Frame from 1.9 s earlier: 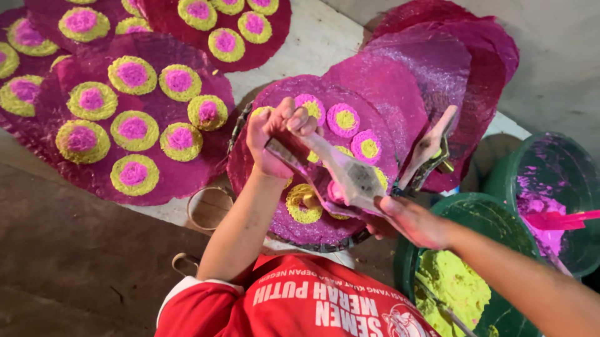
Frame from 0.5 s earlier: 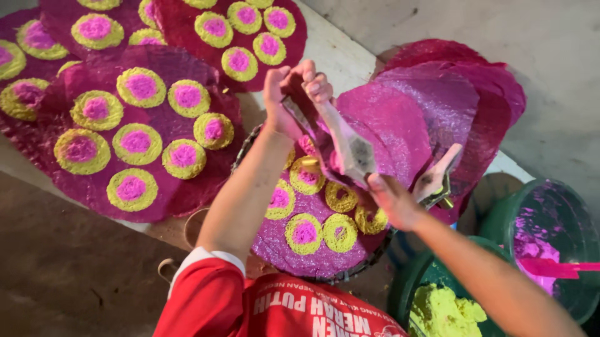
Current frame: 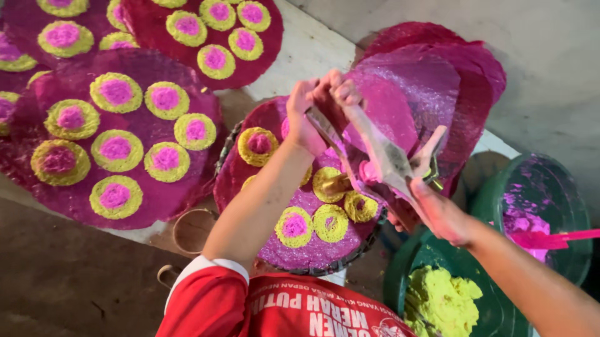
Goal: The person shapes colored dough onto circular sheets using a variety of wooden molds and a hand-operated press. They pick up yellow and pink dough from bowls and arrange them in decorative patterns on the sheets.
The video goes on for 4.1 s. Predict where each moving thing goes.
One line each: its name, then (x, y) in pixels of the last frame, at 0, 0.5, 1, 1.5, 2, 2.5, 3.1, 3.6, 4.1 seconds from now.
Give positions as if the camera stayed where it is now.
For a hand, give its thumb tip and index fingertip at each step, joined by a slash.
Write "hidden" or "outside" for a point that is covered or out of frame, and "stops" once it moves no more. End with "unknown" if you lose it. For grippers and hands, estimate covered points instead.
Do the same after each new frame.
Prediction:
wooden hand press with pink dough: (384, 164) (376, 168) (387, 202) (378, 213) (434, 214) (410, 207) (421, 198) (443, 134) (403, 136)
left hand: (316, 79)/(331, 87) (315, 93)/(327, 107) (329, 123)/(341, 134) (318, 135)/(329, 151) (380, 128)/(392, 147) (359, 135)/(371, 149) (383, 172)/(386, 195) (271, 234)/(274, 210) (236, 234)/(235, 217)
right hand: (419, 181)/(389, 201) (398, 190)/(386, 213) (423, 226)/(399, 245) (396, 236)/(387, 253) (467, 235)/(437, 252) (433, 226)/(423, 248) (455, 228)/(430, 239) (455, 168)/(446, 180) (410, 152)/(435, 135)

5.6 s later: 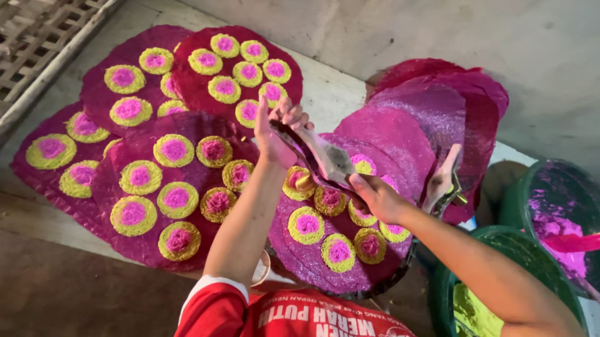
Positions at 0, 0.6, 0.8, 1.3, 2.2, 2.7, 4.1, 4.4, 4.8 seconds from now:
wooden hand press with pink dough: (330, 163) (334, 165) (335, 162) (422, 128) (417, 154) stops
round magenta mesh sheet with eleven dough rounds: (339, 213) (339, 213) (339, 213) (339, 213) (339, 213) (360, 220) (201, 60) (194, 54) (184, 58)
left hand: (260, 93)/(281, 115) (268, 124)/(301, 141) (295, 173)/(294, 159) (289, 203)/(301, 181) (289, 220)/(278, 212) (308, 217)/(306, 207) (127, 30)/(132, 10) (121, 28)/(113, 11) (199, 139)/(199, 120)
right hand: (353, 176)/(344, 189) (361, 186)/(352, 190) (362, 181)/(352, 200) (436, 152)/(419, 163) (409, 185)/(410, 179) (414, 179)/(419, 176) outside (241, 2)/outside (356, 157)/(351, 139)

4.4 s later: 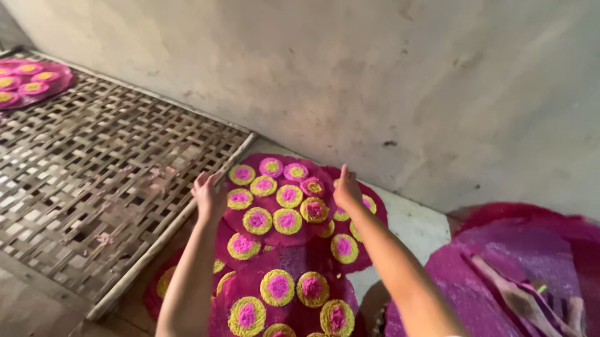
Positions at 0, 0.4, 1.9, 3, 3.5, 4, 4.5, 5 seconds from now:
wooden hand press with yellow dough: (574, 318) (574, 318) (574, 318) outside outside outside outside outside
round magenta mesh sheet with eleven dough rounds: (277, 199) (260, 190) stops
left hand: (226, 186)/(223, 174) (285, 297)/(285, 276) outside outside/(409, 308) (351, 306)/(357, 320) (357, 305)/(361, 319) (360, 311)/(362, 327) outside
right hand: (329, 174)/(341, 149) (455, 336)/(443, 309) outside outside outside outside outside outside

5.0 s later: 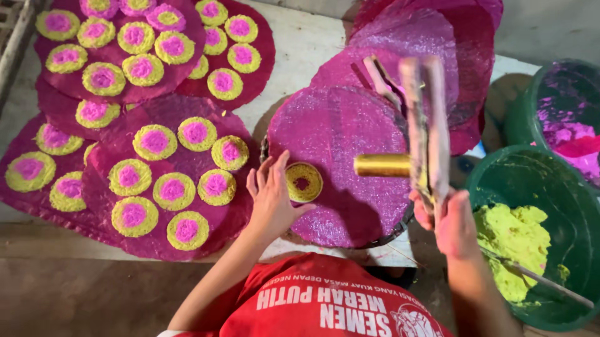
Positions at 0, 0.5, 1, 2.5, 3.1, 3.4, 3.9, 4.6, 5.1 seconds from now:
wooden hand press with yellow dough: (427, 159) (462, 178) outside (501, 217) (571, 223) (555, 213) (597, 286) (436, 243) (343, 186)
thin pale ring mold: (303, 183) (311, 132) (319, 129) stops
long wooden spatula with yellow dough: (539, 278) (539, 278) hidden (562, 268) (571, 316) (590, 333) outside (459, 232) (408, 207)
left hand: (311, 209)/(282, 156) (354, 182)/(352, 117) (342, 304)/(344, 299) (482, 232)/(486, 210) (547, 230)/(542, 203) (532, 224)/(526, 197) (570, 264)/(574, 234) (422, 221)/(429, 188) (358, 173)/(343, 136)
right hand: (470, 197)/(415, 199) (465, 225)/(429, 216) outside/(444, 297) (599, 294)/(584, 277) outside/(580, 312) outside outside (475, 268)/(470, 252) (448, 228)/(448, 205)

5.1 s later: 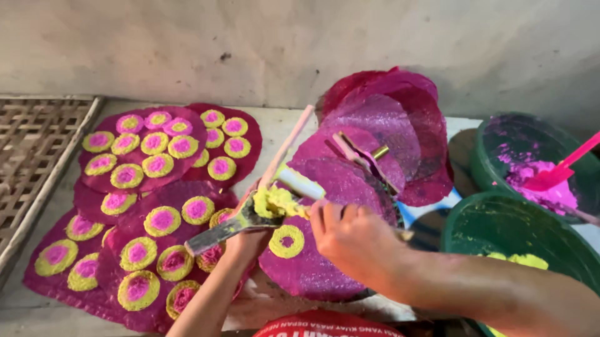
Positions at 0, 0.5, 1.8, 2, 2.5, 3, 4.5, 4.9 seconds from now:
wooden hand press with yellow dough: (261, 204) (270, 211) (292, 191) (329, 194) (403, 209) (459, 293) (346, 209) (336, 207)
thin pale ring mold: (288, 186) (288, 186) (288, 186) (288, 186) (288, 186) (288, 186) (269, 209) (267, 211)
long wooden spatula with yellow dough: (314, 213) (306, 218) (356, 210) (367, 227) hidden hidden (513, 299) (513, 299)
left hand: (285, 200)/(272, 174) (277, 216)/(264, 204) (305, 206)/(287, 171) (339, 200)/(318, 160) (402, 245)/(405, 221) (450, 318)/(454, 290) (263, 225)/(263, 221) (266, 229)/(266, 211)
right hand: (332, 217)/(327, 199) (323, 229)/(318, 217) (362, 233)/(354, 218) (376, 241)/(374, 226) (563, 304)/(589, 273) (579, 327)/(593, 249) (339, 265)/(336, 232) (333, 244)/(330, 233)

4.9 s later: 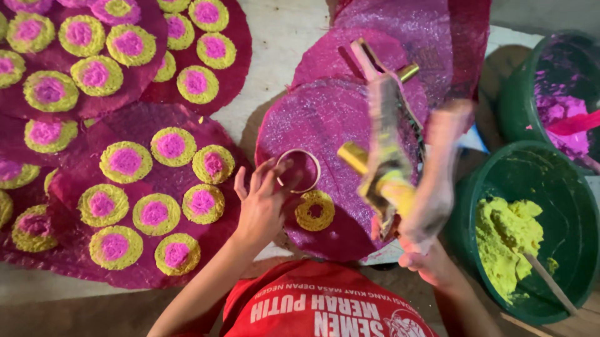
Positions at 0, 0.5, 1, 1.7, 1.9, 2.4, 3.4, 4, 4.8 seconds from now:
wooden hand press with yellow dough: (398, 187) (348, 170) (310, 161) (313, 160) (354, 161) (432, 149) (302, 112) (299, 106) (422, 117)
thin pale ring mold: (298, 171) (289, 174) (289, 174) (289, 174) (289, 174) (295, 164) (290, 134) (290, 134) (300, 131)
left hand: (299, 197)/(299, 174) (239, 128)/(259, 118) (210, 115)/(224, 113) (219, 102)/(235, 108) (261, 120)/(286, 112) (299, 189)/(287, 135) (186, 64)/(220, 70) (194, 49)/(222, 65) (310, 156)/(323, 136)
right hand: (403, 245)/(380, 210) (385, 176)/(370, 208) (341, 160)/(336, 182) (346, 165)/(342, 189) (393, 165)/(377, 197) (501, 174)/(408, 179) (332, 113)/(350, 151) (324, 109)/(334, 132) (464, 144)/(402, 150)

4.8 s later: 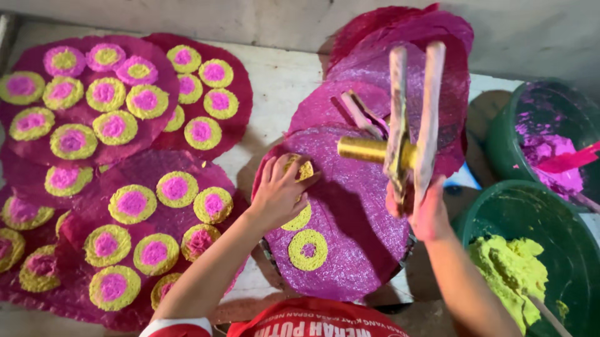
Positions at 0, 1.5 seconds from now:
wooden hand press with yellow dough: (409, 154) (462, 230)
thin pale ring mold: (296, 169) (312, 181)
left hand: (306, 192)/(318, 173) (319, 190)/(321, 176)
right hand: (449, 179)/(394, 185) (487, 272)/(430, 241)

